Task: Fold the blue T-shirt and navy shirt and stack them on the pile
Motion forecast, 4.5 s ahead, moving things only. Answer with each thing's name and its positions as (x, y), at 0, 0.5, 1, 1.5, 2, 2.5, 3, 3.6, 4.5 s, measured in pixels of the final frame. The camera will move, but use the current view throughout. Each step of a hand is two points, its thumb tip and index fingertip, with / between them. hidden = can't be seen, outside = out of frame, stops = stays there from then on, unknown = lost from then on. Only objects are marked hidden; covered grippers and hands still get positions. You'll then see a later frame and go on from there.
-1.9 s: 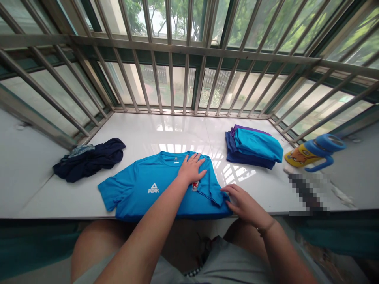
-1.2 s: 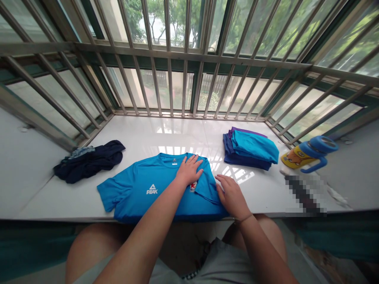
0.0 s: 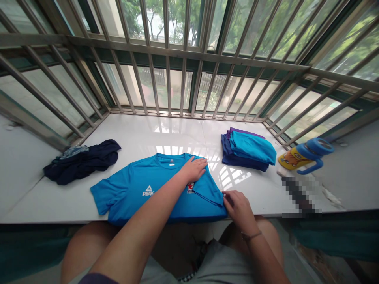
blue T-shirt with white logos: (160, 189) (173, 199) (177, 202) (168, 196) (160, 203) (180, 189) (181, 189) (181, 189) (166, 195)
left hand: (205, 170)/(210, 165) (207, 180)/(208, 161) (206, 178)/(211, 171) (135, 183)/(137, 176) (106, 186)/(103, 189) (135, 205)/(133, 207) (114, 214)/(124, 200) (114, 212)/(121, 206) (122, 182)/(126, 184)
right hand: (223, 197)/(221, 194) (226, 197)/(225, 197) (227, 199)/(223, 196) (211, 204)/(208, 196) (132, 182)/(132, 167) (144, 166)/(139, 159) (144, 167)/(141, 161) (144, 167)/(145, 163) (168, 148)/(168, 148)

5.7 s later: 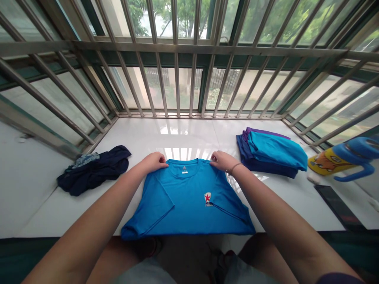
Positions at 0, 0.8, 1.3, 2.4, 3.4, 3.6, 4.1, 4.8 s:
blue T-shirt with white logos: (187, 201) (187, 192) (187, 202) (187, 193) (188, 192) (188, 194) (187, 194) (189, 190)
left hand: (168, 166)/(163, 164) (166, 140)/(164, 139) (155, 212)/(154, 216) (154, 144)/(153, 144) (168, 167)/(169, 163) (167, 164)/(167, 166) (166, 160)/(164, 162) (161, 141)/(159, 141)
right hand: (212, 163)/(213, 160) (223, 146)/(222, 145) (229, 204)/(226, 203) (225, 150)/(223, 147) (205, 168)/(204, 163) (202, 166)/(202, 165) (206, 159)/(208, 160) (217, 143)/(216, 141)

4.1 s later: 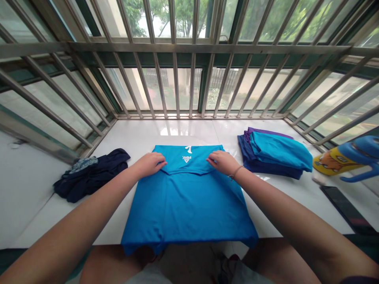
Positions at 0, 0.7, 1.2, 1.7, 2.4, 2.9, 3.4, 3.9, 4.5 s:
blue T-shirt with white logos: (188, 197) (190, 194) (191, 206) (192, 208) (198, 216) (198, 211) (197, 208) stops
left hand: (166, 163)/(164, 165) (160, 144)/(159, 143) (142, 218)/(148, 216) (131, 245)/(132, 234) (133, 248)/(131, 247) (140, 245)/(137, 241) (149, 200)/(142, 199) (145, 195)/(142, 199) (146, 205)/(141, 208)
right hand: (207, 161)/(210, 162) (218, 144)/(217, 142) (241, 207)/(233, 205) (248, 225)/(251, 225) (265, 224)/(266, 226) (260, 226)/(261, 220) (244, 197)/(245, 196) (250, 193)/(246, 196) (245, 197)/(243, 195)

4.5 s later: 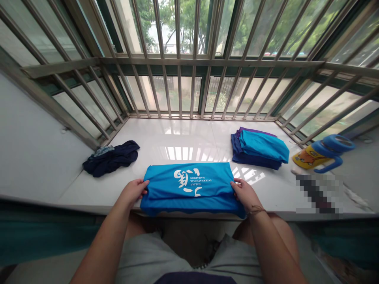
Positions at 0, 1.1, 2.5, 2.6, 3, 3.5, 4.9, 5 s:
left hand: (152, 181)/(148, 185) (155, 214)/(147, 226) (153, 180)/(148, 182) (152, 186)/(149, 183) (148, 184)/(148, 178) (149, 188)/(145, 186) (151, 193)/(144, 201) (150, 194)/(142, 200)
right hand: (231, 181)/(231, 181) (237, 211)/(239, 221) (206, 184)/(206, 178) stops

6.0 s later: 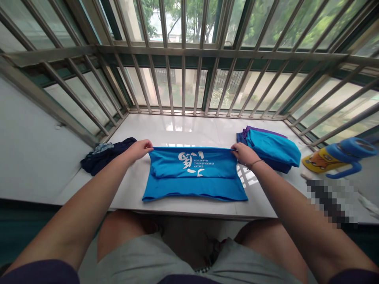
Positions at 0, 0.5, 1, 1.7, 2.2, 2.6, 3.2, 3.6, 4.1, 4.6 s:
blue T-shirt with white logos: (194, 172) (196, 175) (197, 180) (195, 179) (192, 178) (171, 178) (174, 178) (167, 178) (170, 178) (220, 150)
left hand: (154, 150)/(151, 150) (149, 181)/(152, 181) (163, 184)/(165, 178) (159, 170)/(156, 162) (146, 167)/(144, 161) (149, 168)/(145, 162) (145, 168)/(146, 162) (150, 168)/(147, 165) (150, 169)/(143, 175) (148, 170)/(143, 175)
right hand: (232, 152)/(231, 151) (247, 178)/(241, 177) (235, 183)/(231, 176) (228, 173)/(241, 169) (226, 167)/(230, 167) (182, 158)/(184, 156) (138, 194)/(140, 183) (172, 180)/(174, 180) (188, 173)/(187, 176) (231, 140)/(229, 140)

